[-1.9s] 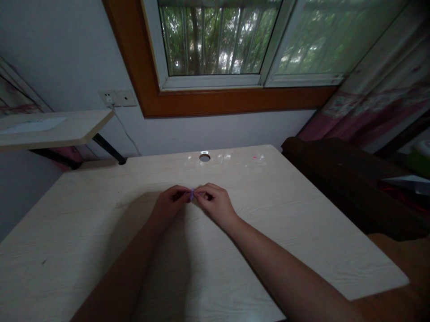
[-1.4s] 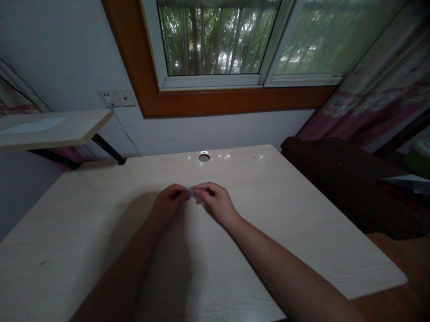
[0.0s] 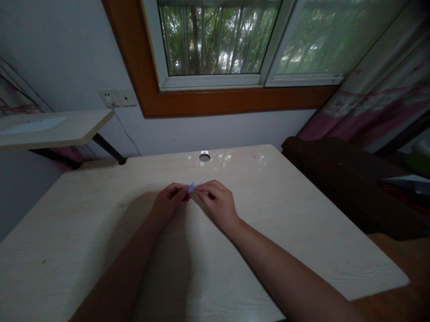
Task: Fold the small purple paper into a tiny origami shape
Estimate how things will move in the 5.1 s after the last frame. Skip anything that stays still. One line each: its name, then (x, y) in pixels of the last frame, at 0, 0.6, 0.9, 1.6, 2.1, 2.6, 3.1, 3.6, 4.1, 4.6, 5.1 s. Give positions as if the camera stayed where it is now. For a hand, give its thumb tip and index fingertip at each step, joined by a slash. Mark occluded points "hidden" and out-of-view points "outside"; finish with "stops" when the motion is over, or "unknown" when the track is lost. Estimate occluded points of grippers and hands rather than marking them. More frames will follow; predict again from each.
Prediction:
right hand: (198, 192)/(195, 192) (191, 200)/(190, 197) (194, 196)/(191, 192) stops

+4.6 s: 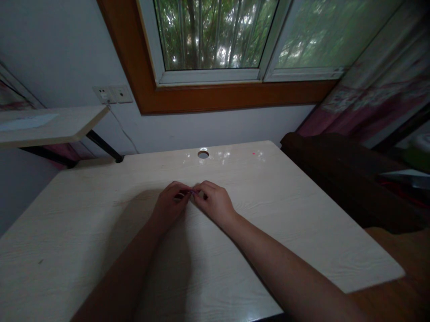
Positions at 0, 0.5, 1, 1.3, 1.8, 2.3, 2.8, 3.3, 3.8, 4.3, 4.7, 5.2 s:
left hand: (190, 194)/(192, 192) (188, 193)/(187, 192) (185, 188)/(183, 188) (186, 191)/(185, 189) (188, 192)/(186, 190) (189, 193)/(188, 190) (189, 193)/(188, 188) (189, 193)/(188, 191) (185, 189)/(183, 189) (188, 194)/(186, 195) stops

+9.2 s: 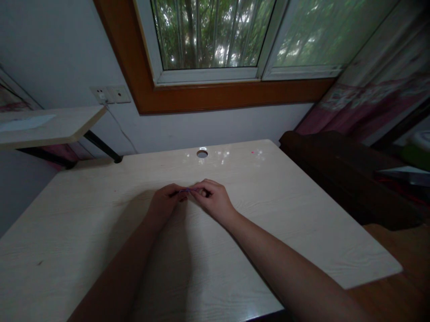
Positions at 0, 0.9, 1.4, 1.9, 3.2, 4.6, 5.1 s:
left hand: (186, 193)/(187, 193) (184, 188)/(186, 187) (187, 190)/(187, 186) (188, 193)/(189, 189) (185, 189)/(186, 193) (187, 190)/(185, 190) (185, 186)/(184, 183)
right hand: (193, 193)/(190, 190) (195, 191)/(192, 190) (195, 192)/(191, 191) (195, 193)/(190, 192) (194, 194)/(191, 193) (194, 190)/(192, 188) (198, 186)/(197, 186)

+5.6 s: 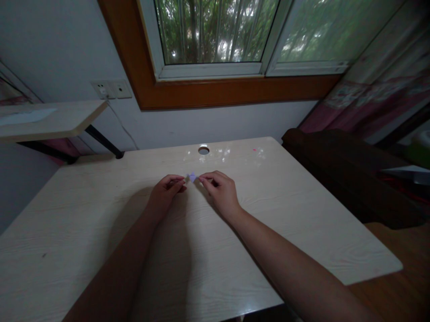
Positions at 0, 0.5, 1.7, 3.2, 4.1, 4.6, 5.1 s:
small purple origami paper: (192, 177) (189, 185) stops
left hand: (184, 181)/(183, 180) (187, 184)/(187, 181) (189, 187)/(190, 185) (189, 187)/(188, 187) (190, 190)/(189, 188) (190, 188)/(188, 183) (189, 189)/(188, 187)
right hand: (202, 179)/(200, 180) (196, 186)/(193, 186) stops

